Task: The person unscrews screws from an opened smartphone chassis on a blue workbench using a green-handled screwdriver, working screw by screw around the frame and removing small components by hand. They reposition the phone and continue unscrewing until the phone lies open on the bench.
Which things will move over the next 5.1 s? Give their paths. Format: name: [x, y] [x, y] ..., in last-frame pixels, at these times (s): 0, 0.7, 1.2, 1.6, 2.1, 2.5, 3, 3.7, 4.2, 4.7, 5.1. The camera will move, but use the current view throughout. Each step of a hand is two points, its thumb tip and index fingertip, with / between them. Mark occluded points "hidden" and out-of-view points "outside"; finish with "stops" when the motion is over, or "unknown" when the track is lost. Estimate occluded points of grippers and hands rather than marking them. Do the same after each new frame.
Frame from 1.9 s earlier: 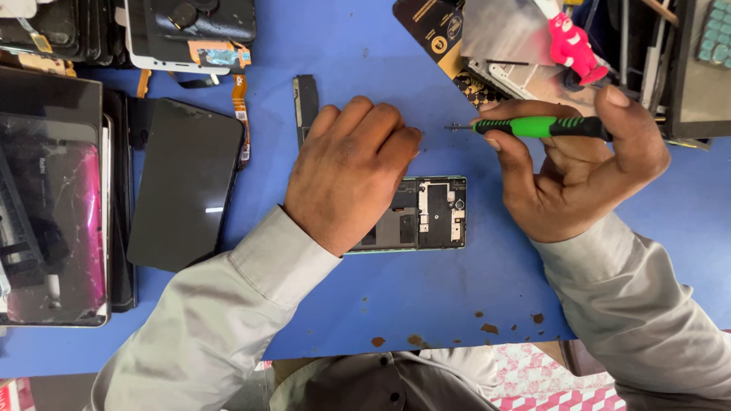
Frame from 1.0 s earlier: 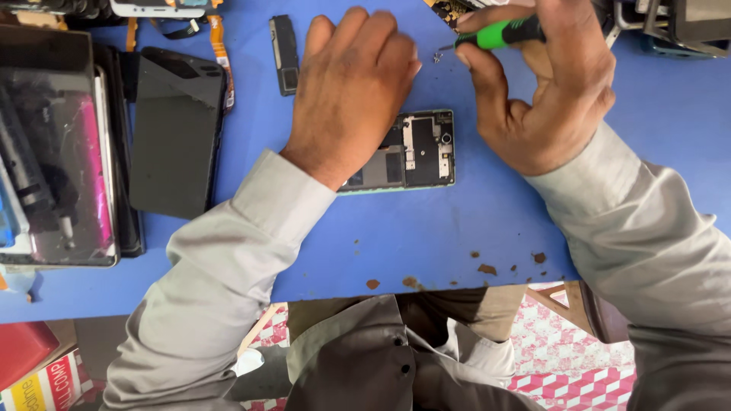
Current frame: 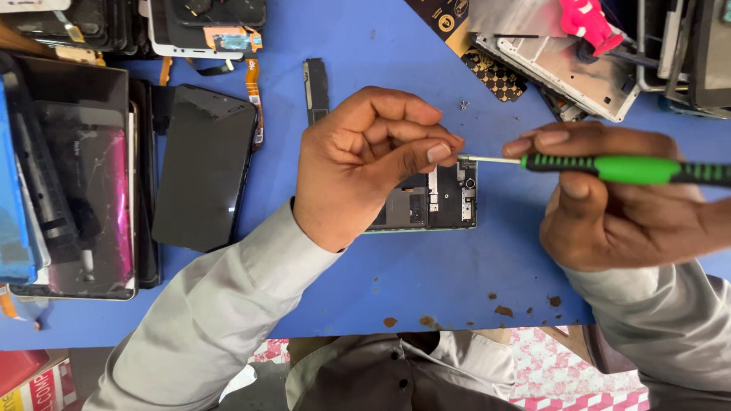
green and black screwdriver: [634, 169] [628, 163] [623, 156] [626, 156] [627, 157] [608, 150] [558, 145] [496, 187] [475, 202] [508, 178] [502, 188]
left hand: [435, 146]/[429, 125] [441, 160]/[437, 130] [442, 158]/[436, 129] [442, 158]/[436, 132] [441, 158]/[436, 135] [446, 160]/[438, 132] [436, 161]/[450, 143] [423, 211]/[440, 175] [425, 217]/[430, 186] [429, 204]/[440, 175] [435, 215]/[451, 185]
right hand: [576, 165]/[583, 146] [582, 164]/[634, 128] [572, 149]/[648, 128] [574, 149]/[655, 133] [578, 150]/[662, 131] [551, 147]/[560, 129] [526, 145]/[654, 118] [479, 199]/[535, 129] [454, 209]/[487, 159] [488, 184]/[545, 123] [473, 199]/[520, 140]

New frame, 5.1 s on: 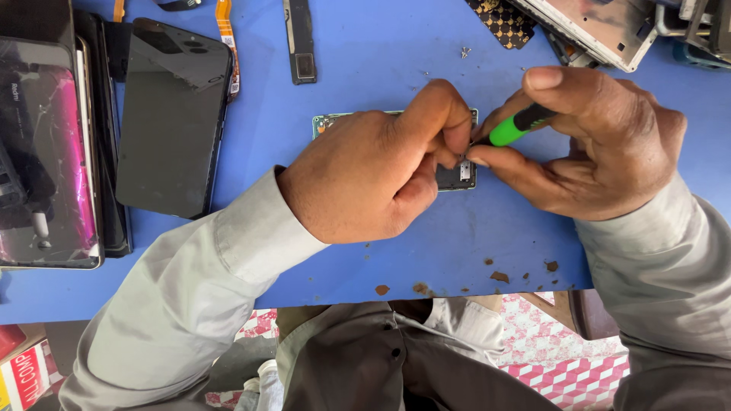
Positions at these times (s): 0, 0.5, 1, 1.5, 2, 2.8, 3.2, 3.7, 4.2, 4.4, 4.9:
green and black screwdriver: [507, 131] [500, 146] [491, 166] hidden hidden hidden [468, 181] [476, 181] hidden hidden hidden
left hand: [432, 168]/[451, 131] [436, 185]/[448, 148] [436, 185]/[450, 153] [389, 110]/[409, 85] [392, 81]/[388, 63] [439, 180]/[439, 107] [444, 179]/[444, 110] [445, 179]/[439, 103] [438, 178]/[436, 98] stops
right hand: [474, 150]/[534, 67] [474, 180]/[516, 100] [466, 194]/[506, 131] [470, 202]/[486, 169] [483, 204]/[473, 192] [477, 207]/[472, 187] [471, 211]/[468, 174] [477, 203]/[464, 170] [490, 193]/[475, 183] [484, 213]/[475, 176] [480, 204]/[463, 183]

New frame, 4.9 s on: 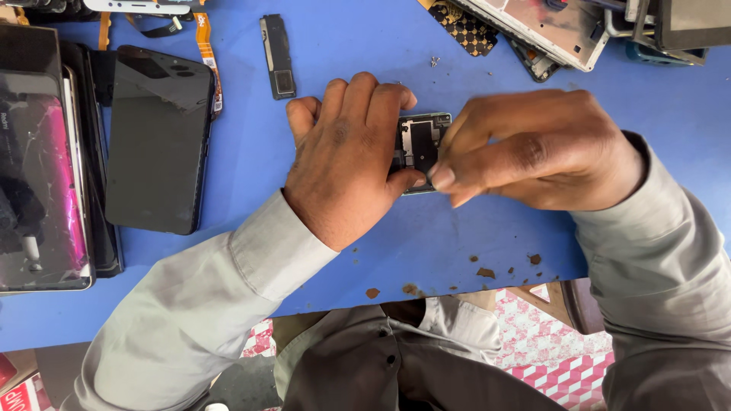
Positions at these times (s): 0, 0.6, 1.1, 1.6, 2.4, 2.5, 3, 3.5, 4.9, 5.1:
green and black screwdriver: hidden hidden hidden hidden outside [544, 13] [492, 42] [499, 44] [541, 15] [546, 14]
left hand: [419, 179]/[409, 101] [421, 172]/[410, 101] [421, 169]/[408, 107] [421, 176]/[410, 102] [385, 99]/[378, 78] [382, 99]/[378, 83] [384, 98]/[378, 92] [393, 97]/[385, 93] [390, 75]/[389, 77] [389, 76]/[390, 75]
right hand: [458, 200]/[438, 181] [459, 180]/[441, 175] [464, 187]/[449, 174] [459, 202]/[451, 184] [550, 25]/outside [524, 35]/outside [473, 55]/outside [484, 58]/[559, 1] [513, 32]/outside [519, 32]/outside

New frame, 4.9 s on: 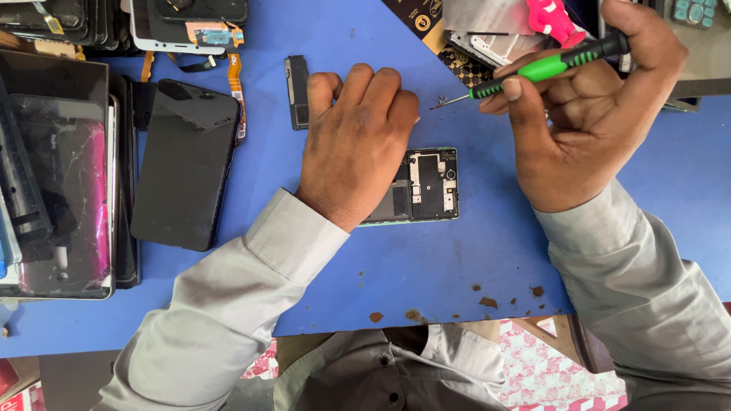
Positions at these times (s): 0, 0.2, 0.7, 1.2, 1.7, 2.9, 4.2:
green and black screwdriver: [541, 70] [546, 69] [545, 69] [545, 69] [539, 71] [583, 118] [545, 117]
tiny metal screw: hidden hidden hidden hidden hidden [432, 121] [433, 139]
left hand: [402, 114]/[401, 116] [401, 115]/[401, 114] [403, 118]/[401, 119] [405, 104]/[397, 106] [396, 114]/[395, 108] [413, 118]/[399, 90] [427, 140]/[409, 117]
right hand: [516, 81]/[613, 32] [522, 81]/[615, 33] [522, 86]/[618, 33] [522, 87]/[617, 35] [517, 88]/[610, 34] [545, 127]/[673, 82] [510, 132]/[636, 74]

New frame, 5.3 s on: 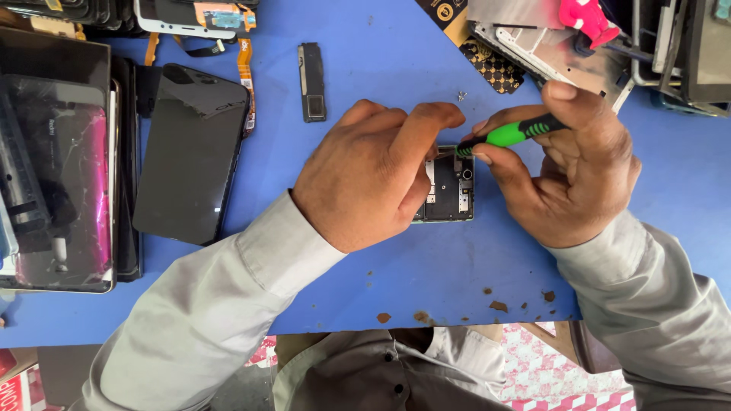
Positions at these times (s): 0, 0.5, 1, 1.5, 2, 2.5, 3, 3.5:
green and black screwdriver: [505, 135] [491, 139] [484, 143] [476, 141] [469, 142] [467, 142] [461, 141] [469, 138]
left hand: [414, 170]/[454, 114] [421, 176]/[452, 117] [420, 173]/[451, 119] [404, 149]/[432, 95] [394, 104]/[400, 95] [417, 123]/[409, 121] [411, 122]/[408, 126] [409, 114]/[411, 113]
right hand: [484, 144]/[560, 86] [471, 148]/[533, 92] [462, 150]/[523, 97] [462, 149]/[504, 97] [452, 147]/[492, 103] [455, 151]/[489, 108] [453, 139]/[467, 101] [456, 144]/[484, 99]

